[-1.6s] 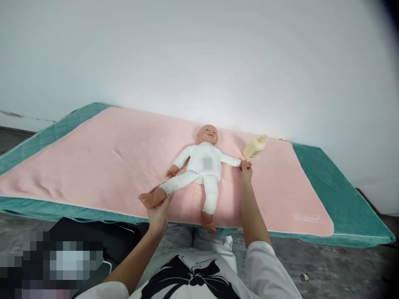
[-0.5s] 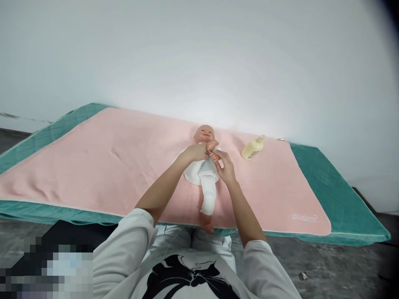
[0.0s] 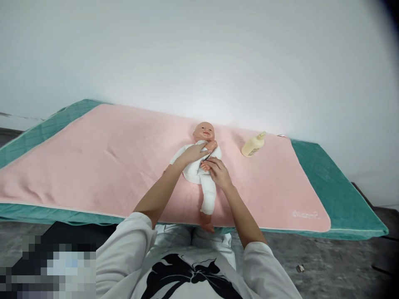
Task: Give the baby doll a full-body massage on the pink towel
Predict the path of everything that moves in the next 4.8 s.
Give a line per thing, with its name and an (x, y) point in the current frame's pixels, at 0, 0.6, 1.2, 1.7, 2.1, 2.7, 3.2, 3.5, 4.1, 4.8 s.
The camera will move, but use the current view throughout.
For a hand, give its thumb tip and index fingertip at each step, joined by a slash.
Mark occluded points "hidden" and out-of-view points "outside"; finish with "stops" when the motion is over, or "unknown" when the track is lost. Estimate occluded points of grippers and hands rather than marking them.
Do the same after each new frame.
left hand: (211, 150)/(208, 147) (189, 168)/(186, 155) (164, 211)/(171, 202) (162, 191)/(142, 172) (191, 153)/(190, 147) (213, 148)/(210, 146) (203, 147)/(200, 140) (177, 164)/(176, 153) (159, 204)/(157, 192) (169, 218)/(176, 200)
right hand: (210, 168)/(203, 162) (239, 157)/(245, 153) (242, 161)/(241, 162) (242, 158)/(244, 159) (229, 155)/(235, 147) (210, 171)/(201, 163) (220, 162)/(223, 154) (243, 159)/(243, 158) (244, 160)/(242, 161) (244, 160)/(242, 161)

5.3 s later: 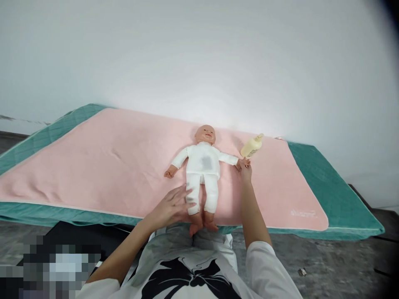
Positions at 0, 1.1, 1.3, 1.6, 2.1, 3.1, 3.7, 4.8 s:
left hand: (185, 215)/(193, 206) (214, 145)/(208, 150) (214, 146)/(208, 149) (215, 149)/(207, 146) (182, 166)/(178, 159) (173, 217)/(180, 207) (188, 218)/(199, 214) (216, 150)/(208, 152)
right hand: (240, 160)/(243, 160) (208, 168)/(202, 163) (208, 170)/(200, 164) (209, 169)/(204, 163) (242, 158)/(242, 160) (242, 159)/(242, 165) (244, 158)/(247, 158) (207, 171)/(201, 167)

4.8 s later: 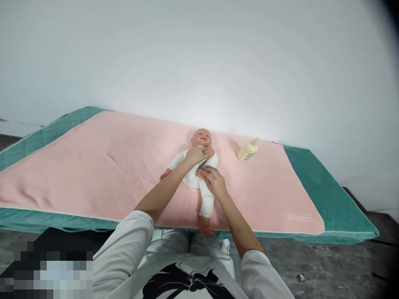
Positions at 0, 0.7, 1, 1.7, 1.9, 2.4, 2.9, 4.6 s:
left hand: (213, 154)/(205, 156) (184, 171)/(185, 159) (157, 207)/(158, 196) (172, 228)/(177, 222) (177, 224)/(173, 213) (206, 152)/(201, 153) (213, 153)/(203, 152) (172, 174)/(163, 168)
right hand: (204, 175)/(198, 171) (239, 163)/(243, 161) (240, 166)/(238, 172) (239, 167)/(239, 174) (240, 166)/(241, 168) (208, 172)/(203, 166) (205, 174)/(198, 170) (212, 214)/(207, 206)

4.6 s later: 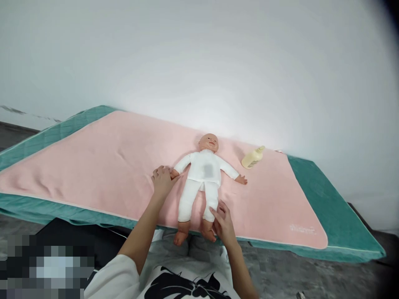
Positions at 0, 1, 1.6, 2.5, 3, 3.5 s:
left hand: (177, 175)/(170, 168) (200, 150)/(199, 144) (207, 171)/(211, 170) (183, 156)/(177, 151) (169, 156)/(160, 156) (176, 152)/(171, 153)

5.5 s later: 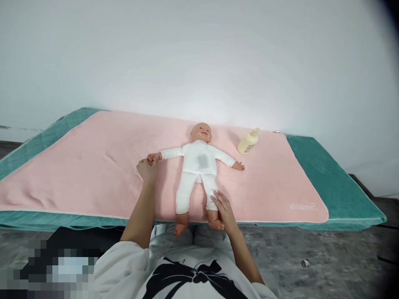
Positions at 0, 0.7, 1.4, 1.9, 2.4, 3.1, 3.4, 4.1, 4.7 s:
right hand: (216, 209)/(211, 198) (217, 194)/(225, 179) (205, 155)/(206, 148) (212, 169)/(218, 157) (219, 202)/(215, 193) (216, 205)/(217, 191) (215, 188)/(220, 172) (208, 157)/(207, 150) (212, 160)/(215, 148)

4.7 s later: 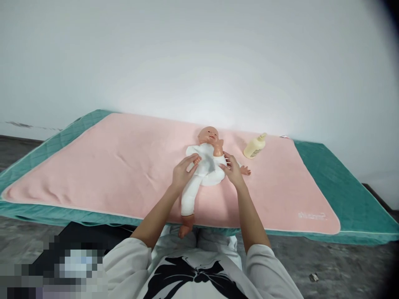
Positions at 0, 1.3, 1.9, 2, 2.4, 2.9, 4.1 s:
left hand: (197, 164)/(198, 157) (170, 161)/(159, 149) (206, 168)/(209, 165) (206, 169)/(210, 166) (204, 170)/(210, 169) (178, 156)/(174, 149) (176, 150)/(172, 144)
right hand: (219, 163)/(222, 152) (225, 201)/(232, 185) (216, 158)/(214, 149) (215, 158)/(214, 150) (210, 159)/(210, 152) (219, 177)/(225, 165) (216, 192)/(225, 174)

